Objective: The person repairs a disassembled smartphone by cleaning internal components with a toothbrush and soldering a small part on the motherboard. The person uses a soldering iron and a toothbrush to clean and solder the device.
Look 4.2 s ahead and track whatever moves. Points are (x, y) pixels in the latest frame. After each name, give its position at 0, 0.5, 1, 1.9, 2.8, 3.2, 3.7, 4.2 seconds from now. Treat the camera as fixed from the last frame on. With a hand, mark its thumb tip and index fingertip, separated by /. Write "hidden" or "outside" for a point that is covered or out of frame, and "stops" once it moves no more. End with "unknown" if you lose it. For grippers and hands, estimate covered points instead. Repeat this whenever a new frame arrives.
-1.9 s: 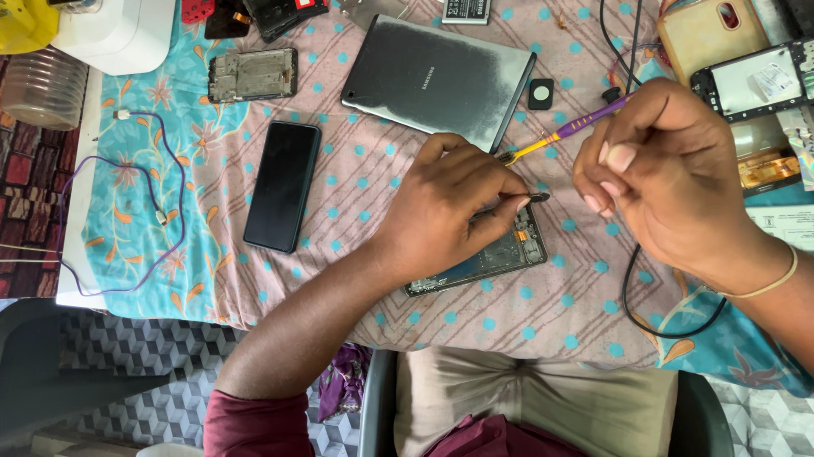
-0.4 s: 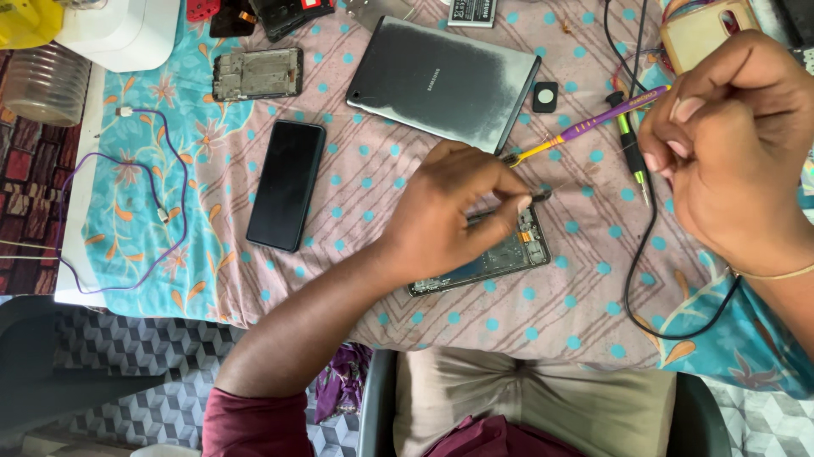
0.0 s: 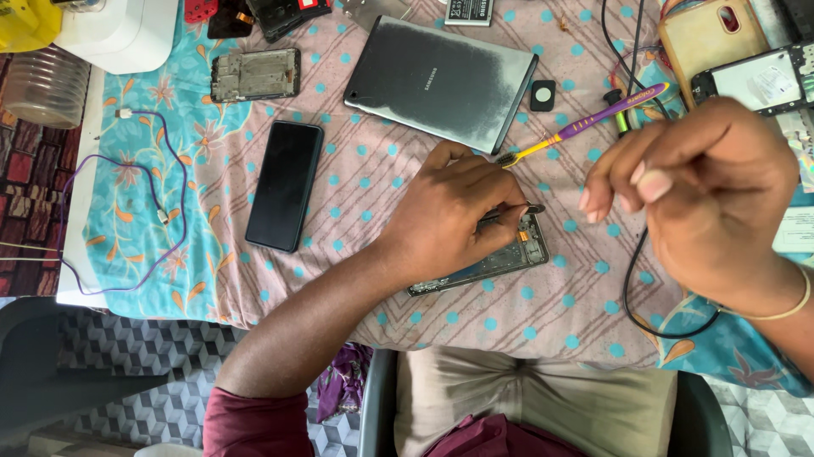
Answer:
small dark round disc: (534, 209) (518, 178) (507, 154) (529, 184) (532, 208) (524, 193) stops
left hand: (515, 219)/(505, 212) (502, 181)/(497, 185) (488, 160)/(478, 164) (518, 197)/(508, 192) (514, 219)/(509, 208) (521, 205)/(505, 194) (519, 206)/(502, 199) (527, 216)/(510, 207)
right hand: (646, 172)/(658, 176) (588, 282)/(610, 283) (578, 167)/(566, 160) (536, 199)/(547, 211) (545, 224)/(557, 233) (533, 210)/(536, 198) stops

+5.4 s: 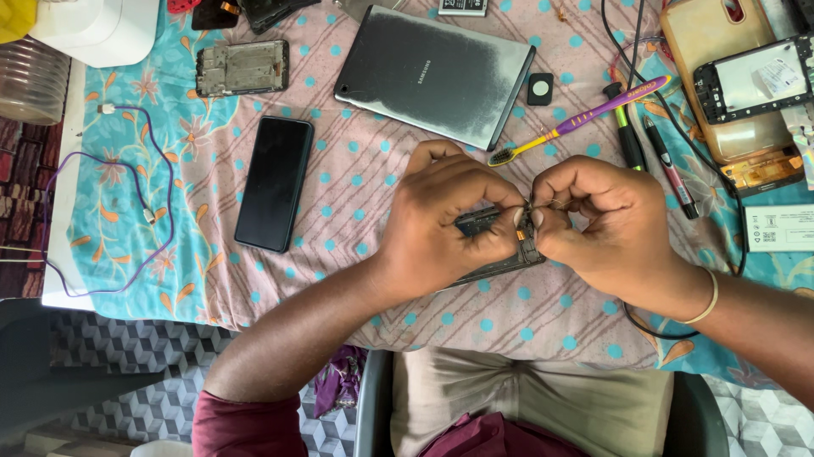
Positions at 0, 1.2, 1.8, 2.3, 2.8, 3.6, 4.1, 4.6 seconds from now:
small dark round disc: (529, 207) (533, 237) (531, 243) (528, 243) (527, 236) (495, 161) (502, 166) (506, 171)
thin copper wire coil: hidden hidden (549, 248) (547, 248) (546, 244) (511, 155) hidden hidden
left hand: (512, 219)/(508, 207) (515, 239)/(515, 234) (514, 244)/(514, 236) (510, 241)/(510, 240) (509, 234)/(509, 233) (479, 169)/(476, 168) (484, 173)/(482, 175) (489, 179)/(484, 180)
right hand: (540, 223)/(539, 210) (551, 244)/(555, 243) (559, 251)/(557, 252) (563, 252)/(562, 255) (564, 252)/(564, 253) (639, 71)/(616, 64) (630, 71)/(634, 66) (656, 71)/(625, 66)

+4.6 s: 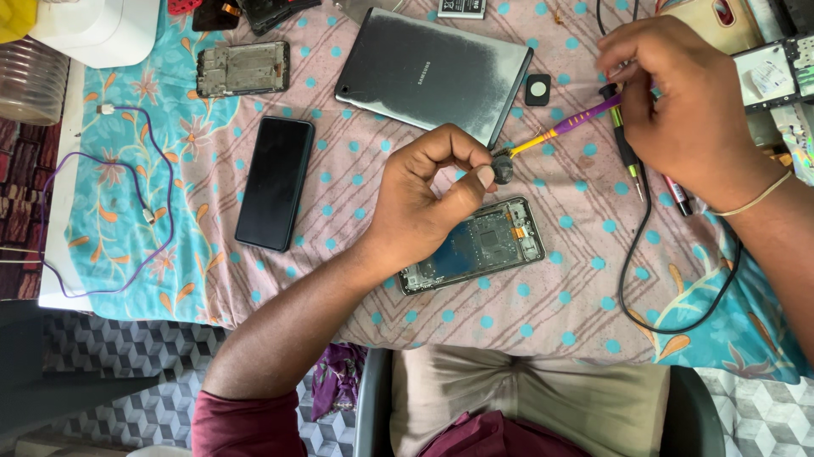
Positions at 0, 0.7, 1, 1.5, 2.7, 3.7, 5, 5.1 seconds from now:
small dark round disc: (501, 169) (504, 170) (503, 169) (506, 169) (505, 170) (515, 180) (525, 177) (526, 177)
left hand: (485, 177)/(481, 178) (491, 180)/(485, 179) (489, 180)/(484, 178) (491, 180)/(485, 179) (488, 181)/(485, 179) (504, 188)/(502, 185) (511, 191)/(510, 182) (511, 191)/(510, 182)
right hand: (641, 76)/(612, 70) (623, 69)/(608, 29) (672, 50)/(642, 15) (663, 33)/(643, 10) (690, 56)/(708, 30) (533, 178)/(532, 169) (526, 184)/(543, 175) (526, 182)/(543, 175)

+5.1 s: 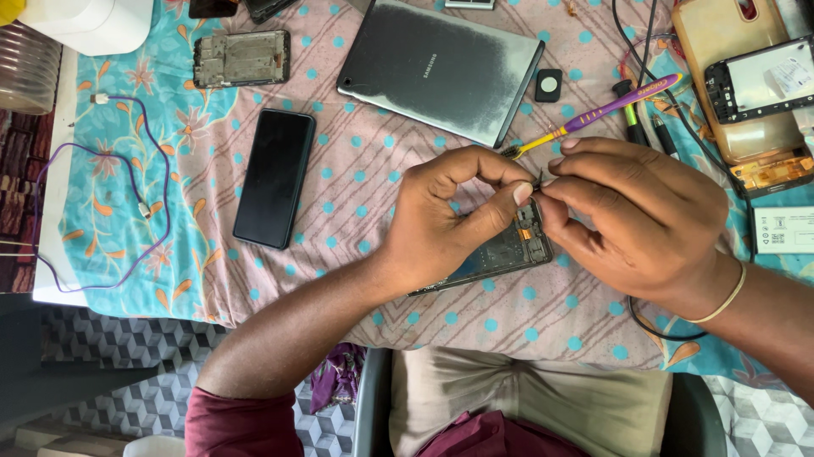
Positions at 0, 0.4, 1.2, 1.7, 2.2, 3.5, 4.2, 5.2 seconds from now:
small dark round disc: (539, 182) (541, 182) (538, 208) (544, 221) (541, 200) (569, 166) (550, 181) (538, 181)
left hand: (523, 196)/(522, 186) (524, 199)/(523, 189) (527, 217)/(527, 210) (528, 215)/(534, 218) (523, 205)/(524, 203) (510, 174)/(507, 174) (537, 204)/(528, 187) (520, 188)/(519, 180)
right hand: (540, 188)/(559, 181) (546, 180)/(561, 187) (531, 217)/(548, 210) (545, 234)/(574, 230) (551, 214)/(573, 201) (579, 170)/(597, 155) (545, 189)/(562, 180) (576, 181)/(571, 175)

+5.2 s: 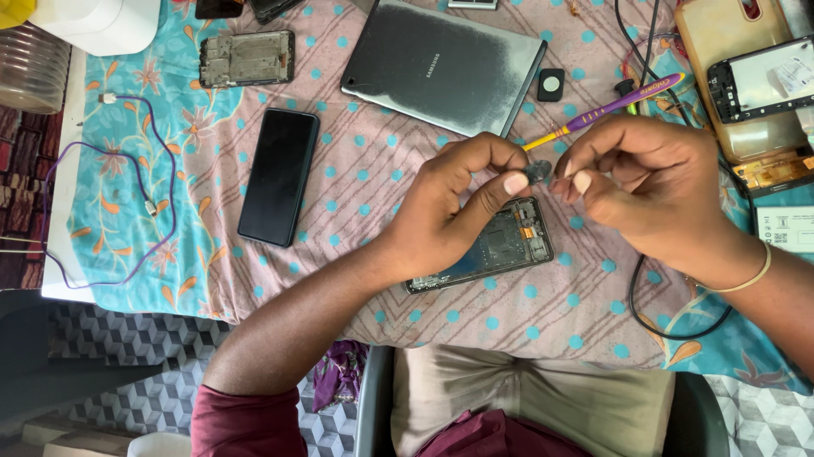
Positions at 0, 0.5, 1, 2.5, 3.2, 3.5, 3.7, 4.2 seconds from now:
small dark round disc: (538, 171) (503, 140) (496, 136) hidden (333, 39) stops
thin copper wire coil: (561, 176) hidden hidden hidden (535, 169) stops
left hand: (522, 183)/(521, 176) (490, 150)/(487, 152) (479, 144)/(475, 145) (376, 58)/(361, 28) (524, 178)/(517, 164) (532, 185)/(518, 164) (525, 177)/(516, 166) (523, 176)/(517, 166)
right hand: (578, 178)/(573, 172) (683, 62)/(670, 84) (601, 113)/(601, 79) (593, 107)/(611, 107) (550, 169)/(548, 158) (544, 172)/(547, 158) (542, 178)/(546, 164) (546, 180)/(543, 166)

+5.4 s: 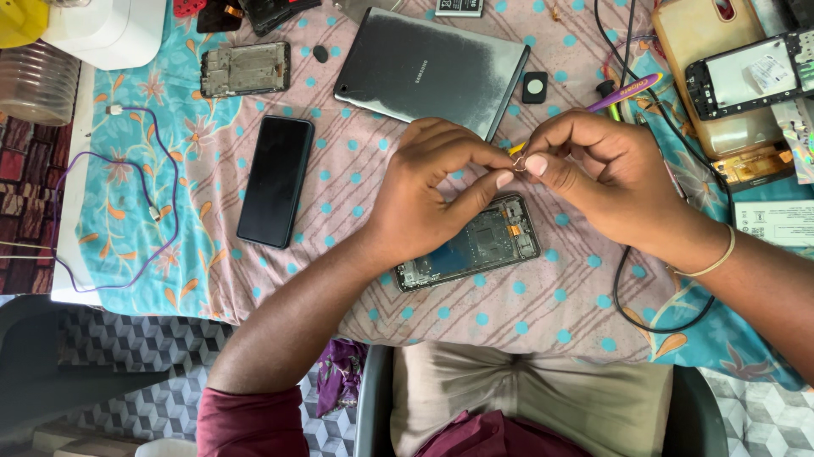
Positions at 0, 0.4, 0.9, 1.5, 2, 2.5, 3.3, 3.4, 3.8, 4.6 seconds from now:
thin copper wire coil: (520, 164) (516, 165) (521, 168) (521, 172) (519, 166) (515, 172) (509, 181) (509, 181) (510, 179) hidden
left hand: (509, 182)/(505, 169) (524, 206)/(510, 163) (509, 181)/(513, 164) (512, 187)/(513, 162) (510, 181)/(503, 167) (511, 189)/(521, 157) (517, 200)/(494, 184) (518, 201)/(493, 186) (516, 197)/(498, 179) (506, 208)/(507, 188)
right hand: (535, 165)/(532, 163) (531, 171)/(530, 166) (532, 172)/(533, 167) (535, 175)/(522, 184) (533, 176)/(522, 170) (528, 181)/(515, 173) (524, 184)/(509, 178) (524, 182)/(509, 179) (523, 186)/(509, 180) (531, 190)/(516, 179)

